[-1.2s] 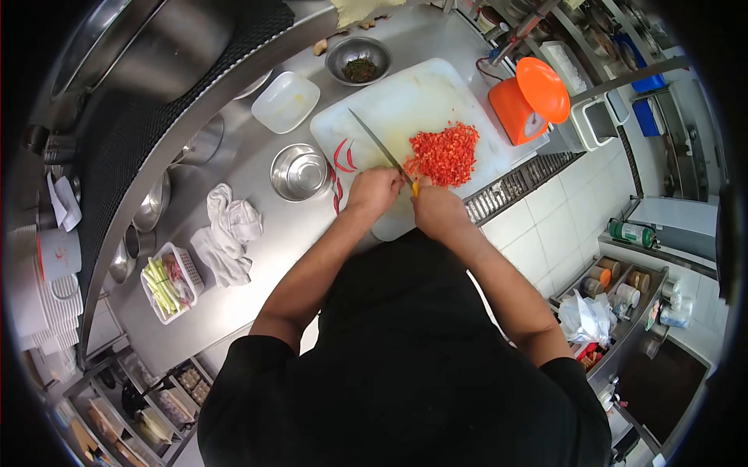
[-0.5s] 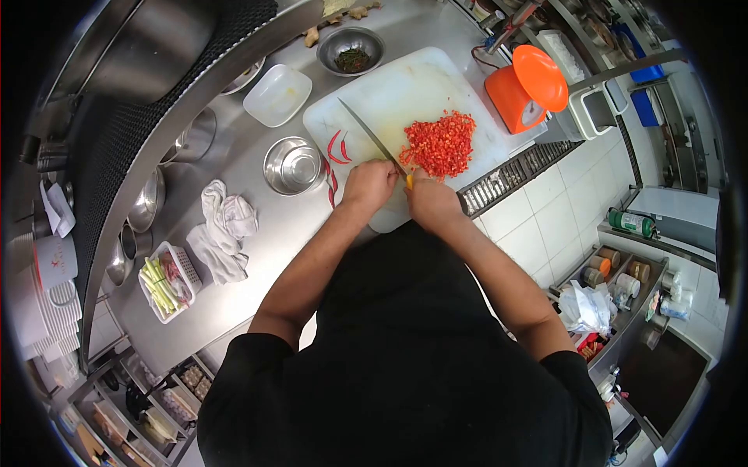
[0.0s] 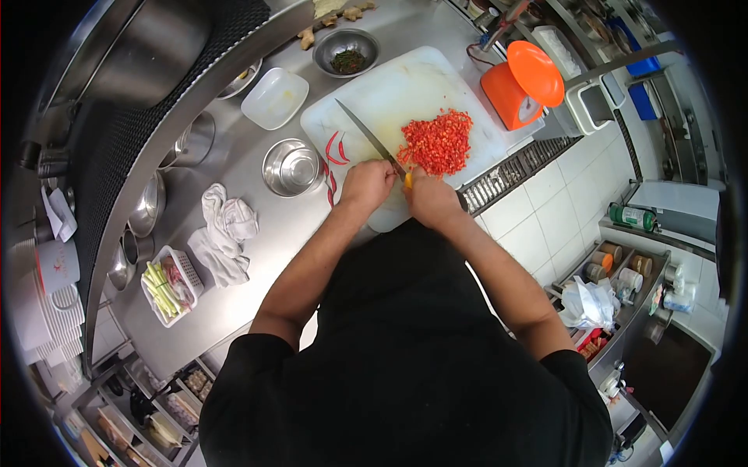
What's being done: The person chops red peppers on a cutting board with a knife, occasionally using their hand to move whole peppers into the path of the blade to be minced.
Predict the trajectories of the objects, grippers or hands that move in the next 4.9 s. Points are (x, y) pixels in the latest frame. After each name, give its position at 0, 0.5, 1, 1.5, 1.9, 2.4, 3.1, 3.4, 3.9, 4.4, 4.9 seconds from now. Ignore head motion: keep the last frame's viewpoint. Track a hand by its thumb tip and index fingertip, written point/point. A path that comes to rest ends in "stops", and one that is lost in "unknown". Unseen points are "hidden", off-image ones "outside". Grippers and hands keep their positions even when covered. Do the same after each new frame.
yellow-handled knife: (378, 144) (400, 141) (404, 141) (403, 140) (399, 141) (389, 133) stops
short red chili pepper: (341, 149) (341, 149) (341, 149) (347, 155) (393, 166) stops
left hand: (391, 175)/(388, 175) (388, 151)/(381, 150) (328, 80)/(337, 72) (336, 147)/(344, 143) (387, 169)/(387, 165) (388, 165)/(388, 164) (387, 165)/(387, 163) (391, 166)/(389, 164) stops
right hand: (407, 192)/(421, 183) (425, 189)/(439, 181) (424, 189)/(440, 183) (425, 189)/(440, 182) (425, 188)/(440, 181) (417, 182)/(430, 176) (411, 179)/(423, 172) stops

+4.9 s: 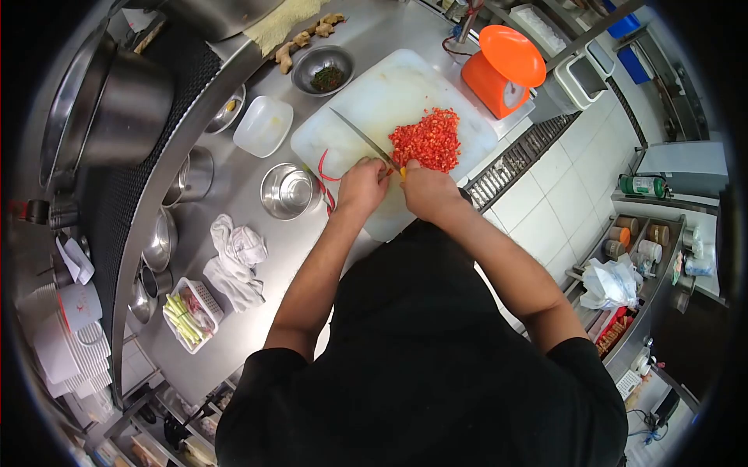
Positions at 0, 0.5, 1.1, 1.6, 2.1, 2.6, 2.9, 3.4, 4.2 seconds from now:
yellow-handled knife: (370, 141) (372, 147) (368, 145) (369, 147) (367, 146) (369, 149) (368, 149) (386, 154) (383, 148)
left hand: (385, 176)/(382, 171) (382, 178)/(380, 176) (382, 178)/(380, 176) (382, 178)/(381, 176) (381, 178)/(381, 176) (381, 178)/(380, 175) (381, 178)/(380, 175) (342, 106)/(339, 104) (319, 165)/(318, 164)

